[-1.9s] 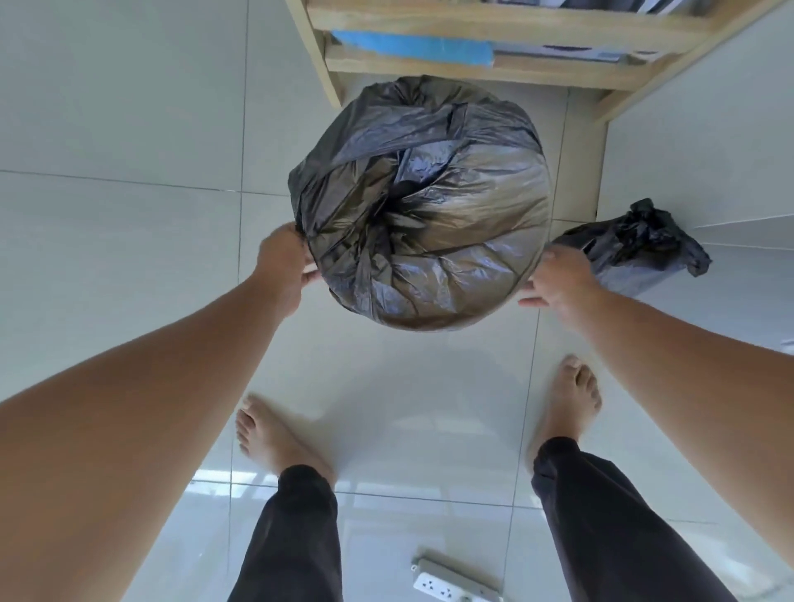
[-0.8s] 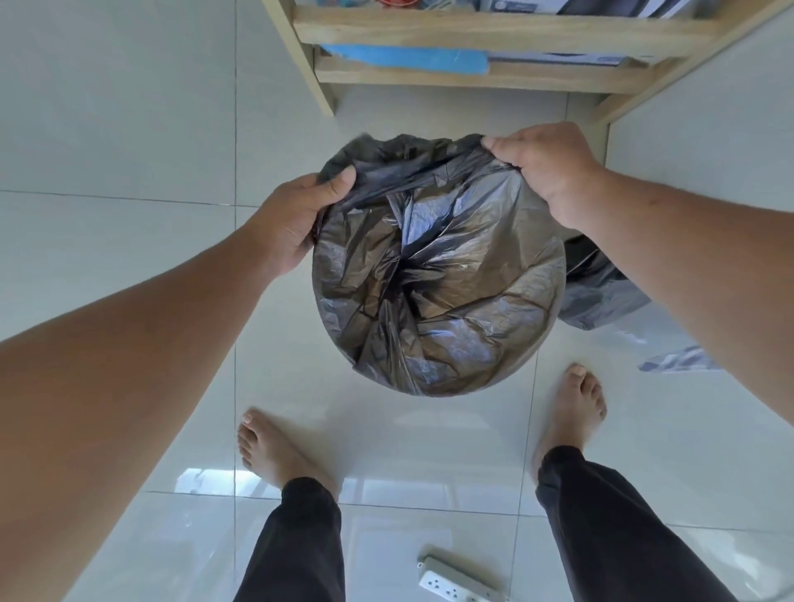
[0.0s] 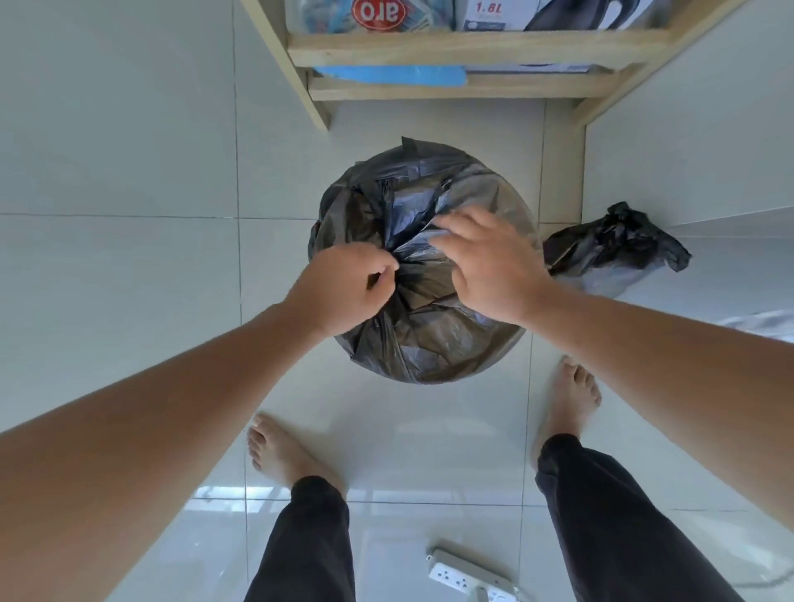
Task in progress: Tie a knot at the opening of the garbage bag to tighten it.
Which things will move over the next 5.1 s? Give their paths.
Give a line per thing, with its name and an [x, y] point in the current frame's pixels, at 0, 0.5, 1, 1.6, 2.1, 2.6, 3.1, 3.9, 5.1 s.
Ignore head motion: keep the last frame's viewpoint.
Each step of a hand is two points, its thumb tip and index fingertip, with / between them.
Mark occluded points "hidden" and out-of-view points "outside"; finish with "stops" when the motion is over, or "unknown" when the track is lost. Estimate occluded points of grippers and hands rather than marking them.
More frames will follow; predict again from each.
open black bin liner: [419, 258] [423, 261] [430, 270] [428, 266] [430, 253] [434, 243] [439, 246] [429, 284] [433, 261]
left hand: [386, 267]/[390, 273] [384, 309]/[381, 283] [404, 283]/[388, 286] [418, 318]/[413, 283] [407, 253]/[403, 258] [367, 166]/[356, 183] [376, 190]/[387, 149] [373, 206]/[358, 233] [339, 214]/[338, 232]
right hand: [460, 262]/[434, 238] [442, 264]/[451, 266] [434, 263]/[438, 268] [429, 267]/[431, 276] [462, 189]/[447, 212] [451, 183]/[474, 147] [533, 142]/[533, 154] [549, 229]/[548, 247] [545, 237]/[546, 245]

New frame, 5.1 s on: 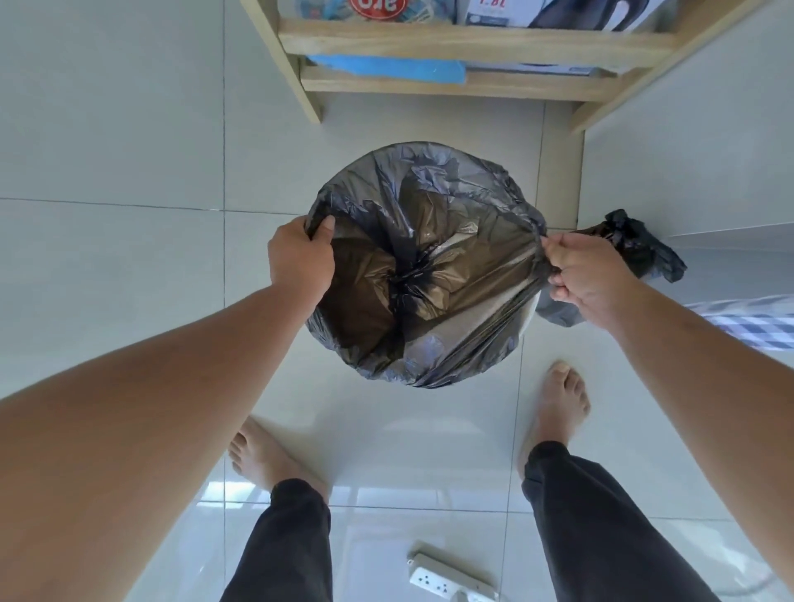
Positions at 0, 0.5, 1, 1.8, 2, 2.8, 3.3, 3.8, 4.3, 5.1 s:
open black bin liner: [424, 264] [418, 244] [417, 234] [427, 237] [424, 237] [434, 244] [431, 251] [431, 247] [432, 252] [441, 251]
left hand: [327, 211]/[326, 230] [315, 214]/[313, 231] [313, 209]/[315, 230] [323, 212]/[325, 231] [325, 214]/[325, 233] [335, 207]/[332, 227] [332, 204]/[329, 241] [402, 265]/[418, 251] [400, 274]/[391, 252] [403, 267]/[405, 267]
right hand: [541, 243]/[542, 251] [550, 244]/[524, 275] [503, 232]/[526, 278] [538, 234]/[517, 240] [526, 246]/[518, 249] [539, 175]/[582, 218] [520, 228]/[507, 235] [481, 247]/[446, 237] [466, 281]/[465, 265] [455, 257]/[446, 256]

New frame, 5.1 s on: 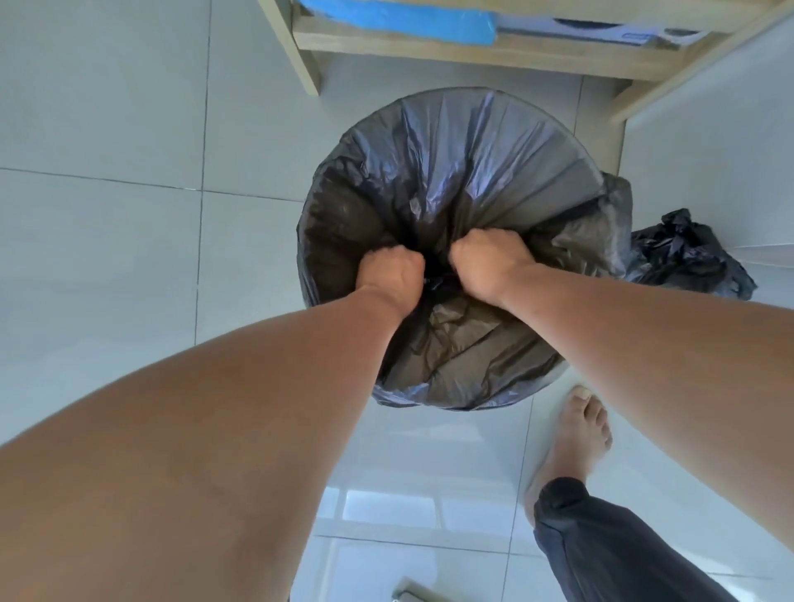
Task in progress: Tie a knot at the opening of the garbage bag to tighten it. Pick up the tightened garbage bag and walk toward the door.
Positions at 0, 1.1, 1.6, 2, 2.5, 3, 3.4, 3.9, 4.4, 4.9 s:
open black bin liner: [453, 248] [453, 257] [459, 270] [497, 197] [629, 142] [682, 130] stops
round white waste bin: [453, 248] [453, 248] [460, 271] [501, 196] [635, 144] [684, 139] stops
small knotted black garbage bag: [682, 261] [682, 261] [682, 261] [682, 261] [682, 261] [682, 261] [706, 290] [698, 317] hidden hidden
left hand: [405, 266]/[408, 265] [431, 287]/[414, 220] [318, 249]/[300, 270] [359, 177]/[351, 206] [499, 111]/[469, 139] [729, 213]/[676, 252] [685, 315]/[662, 290] [692, 332]/[665, 334] unknown
right hand: [469, 257]/[457, 255] [480, 281]/[471, 228] [598, 251]/[602, 267] [631, 173]/[632, 209] [767, 166]/[743, 189] outside/[793, 271] [753, 309]/[744, 274] [774, 307]/[767, 329] unknown

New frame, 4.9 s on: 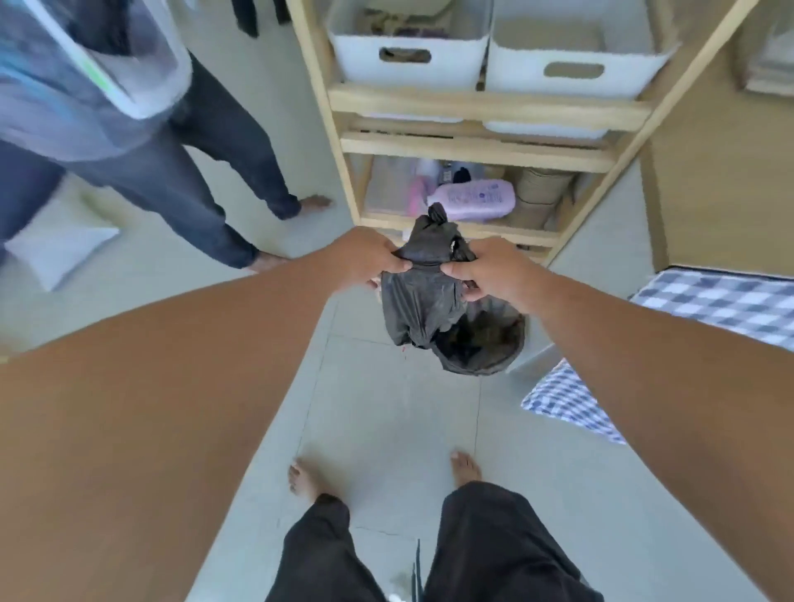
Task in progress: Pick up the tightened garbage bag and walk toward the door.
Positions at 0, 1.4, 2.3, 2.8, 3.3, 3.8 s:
small knotted black garbage bag: [424, 283] hidden hidden hidden hidden outside

